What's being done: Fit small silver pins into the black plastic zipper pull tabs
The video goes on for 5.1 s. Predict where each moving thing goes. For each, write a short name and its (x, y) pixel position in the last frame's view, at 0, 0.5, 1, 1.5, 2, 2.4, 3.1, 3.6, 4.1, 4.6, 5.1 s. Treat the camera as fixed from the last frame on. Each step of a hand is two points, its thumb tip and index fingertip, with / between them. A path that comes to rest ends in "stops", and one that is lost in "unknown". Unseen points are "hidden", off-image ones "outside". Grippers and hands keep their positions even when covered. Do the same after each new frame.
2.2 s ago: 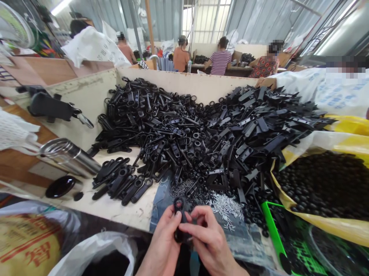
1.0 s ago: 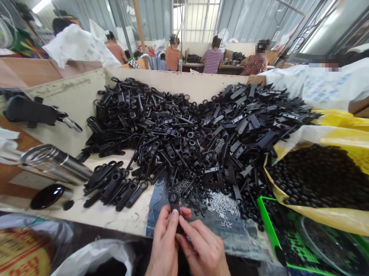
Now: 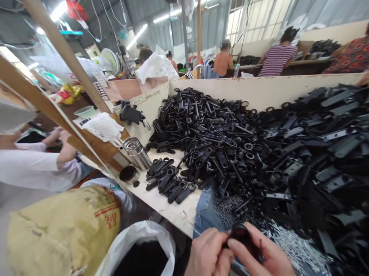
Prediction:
black ring-ended pull tab: (242, 240) (183, 194) stops
black ring-ended pull tab: hidden hidden (220, 225) (238, 242) (228, 237) (224, 240) (232, 249) (236, 258) (238, 264) (229, 255) (229, 257)
flat black plastic lever piece: hidden hidden hidden hidden (279, 177) (286, 183) (240, 240) (240, 252) (244, 261) (234, 254) (233, 254)
thin metal pick with black handle: (261, 249) hidden hidden hidden hidden hidden hidden hidden hidden (273, 265) (262, 263)
left hand: (229, 245)/(236, 250) (181, 201)/(186, 193) (214, 206)/(223, 227) (251, 226)/(245, 228) (230, 220)/(235, 222) (229, 223)/(233, 224) (233, 239)/(234, 235) (240, 252)/(248, 255) (249, 267)/(256, 262) (236, 261)/(236, 247) (247, 261)/(238, 251)
right hand: (227, 236)/(229, 243) (209, 187)/(203, 185) (228, 232)/(221, 224) (283, 186)/(275, 186) (274, 176)/(273, 175) (280, 184)/(274, 182) (249, 241)/(244, 245) (254, 252)/(249, 264) (254, 264)/(243, 239) (242, 248)/(232, 237) (237, 253)/(228, 235)

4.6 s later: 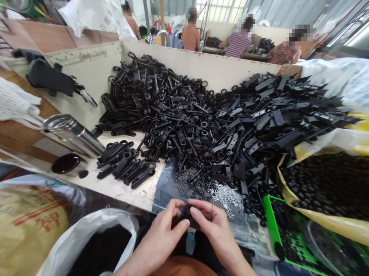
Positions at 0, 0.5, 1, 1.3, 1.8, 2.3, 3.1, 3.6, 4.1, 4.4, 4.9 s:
black ring-ended pull tab: (182, 217) (181, 219) (174, 204) (188, 197) (175, 195) (174, 197) (180, 200) (182, 209) (185, 208) (185, 209) (182, 207)
flat black plastic lever piece: (186, 215) (185, 215) (174, 202) (188, 195) (174, 195) (174, 197) (179, 201) (182, 211) (184, 210) (184, 211) (181, 209)
thin metal pick with black handle: (212, 214) (206, 214) (216, 211) (212, 206) (205, 201) (208, 205) (214, 207) (215, 214) (210, 219) hidden hidden
small dark metal spring: hidden hidden hidden hidden (190, 191) (189, 199) (193, 202) (195, 203) hidden hidden hidden
left hand: (187, 220)/(189, 209) (193, 217)/(189, 211) (179, 204)/(180, 206) (183, 197)/(187, 201) (183, 193)/(182, 199) (190, 194)/(185, 200) (193, 199)/(189, 205) (195, 201)/(190, 210) (193, 224)/(194, 209) (190, 225)/(190, 203) (190, 209)/(191, 206)
right hand: (191, 209)/(187, 202) (188, 213)/(183, 201) (205, 205)/(202, 205) (202, 199)/(198, 201) (195, 193)/(190, 195) (194, 199)/(189, 201) (196, 200)/(193, 203) (199, 206)/(195, 203) (195, 210)/(191, 207) (194, 207)/(190, 205) (195, 210)/(186, 208)

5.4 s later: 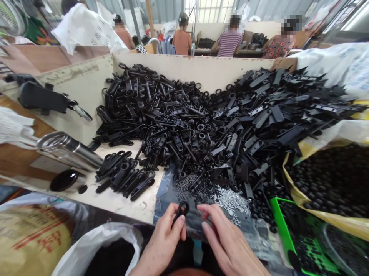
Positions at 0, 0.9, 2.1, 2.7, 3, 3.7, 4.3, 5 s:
black ring-ended pull tab: (179, 215) (180, 216) hidden (177, 210) (175, 210) (179, 210) (173, 208) (187, 206)
thin metal pick with black handle: hidden hidden hidden (227, 209) (197, 209) (195, 209) (197, 212) (221, 202)
small silver pin: hidden (187, 217) (180, 213) hidden hidden hidden hidden hidden
right hand: (206, 223)/(195, 209) (202, 226)/(188, 217) (193, 229)/(183, 216) (211, 204)/(209, 201) (183, 212)/(182, 204) (181, 208)/(180, 211) (188, 209)/(187, 208) (204, 204)/(206, 210)

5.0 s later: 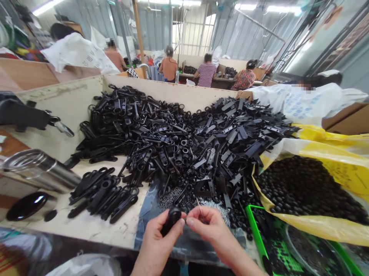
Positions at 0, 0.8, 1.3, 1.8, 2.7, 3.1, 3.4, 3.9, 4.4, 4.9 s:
black ring-ended pull tab: (171, 222) (180, 264) (176, 256) (180, 255) (219, 269) (189, 254) (170, 244) (158, 258) (172, 273) (168, 249)
thin metal pick with black handle: (202, 214) (197, 234) (203, 235) (204, 240) (237, 245) (220, 257) (209, 258) (197, 256) (199, 265) (201, 237)
left hand: (184, 218)/(182, 223) (170, 251)/(185, 242) (194, 247)/(193, 244) (192, 249)/(186, 261) (202, 255)/(225, 252) outside (182, 246)/(180, 252) (176, 261)/(175, 267) (171, 263)/(174, 269) (186, 252)/(183, 245)
right hand: (186, 217)/(189, 224) (183, 233)/(178, 237) (196, 241)/(192, 244) (191, 240)/(190, 251) (220, 246)/(224, 256) outside (193, 273)/outside (180, 267)/(189, 273) (177, 257)/(185, 273) (189, 245)/(192, 254)

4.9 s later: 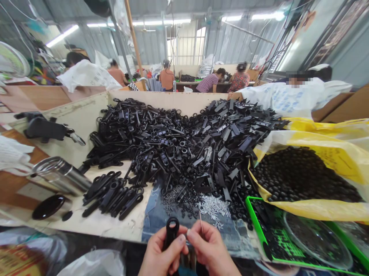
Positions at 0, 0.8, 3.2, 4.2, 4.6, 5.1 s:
black ring-ended pull tab: (171, 235) (175, 238) hidden (172, 245) stops
thin metal pick with black handle: (201, 225) (197, 233) hidden hidden hidden hidden
left hand: (185, 234)/(185, 233) (191, 241)/(183, 242) unknown
right hand: (189, 231)/(194, 243) (190, 244)/(195, 249) unknown

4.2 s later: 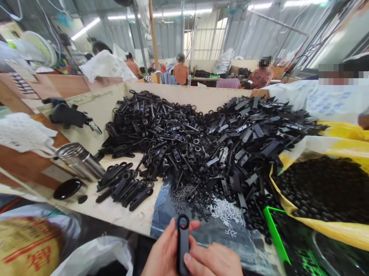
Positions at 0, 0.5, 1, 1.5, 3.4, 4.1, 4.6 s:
black ring-ended pull tab: (183, 245) (186, 244) (184, 245) (193, 257) (195, 245) (188, 245) (185, 234)
thin metal pick with black handle: hidden hidden hidden (217, 251) (218, 244) (210, 245) (200, 242)
left hand: (178, 217)/(197, 223) (184, 228)/(197, 223) (189, 233)/(197, 232) outside/(206, 248) unknown

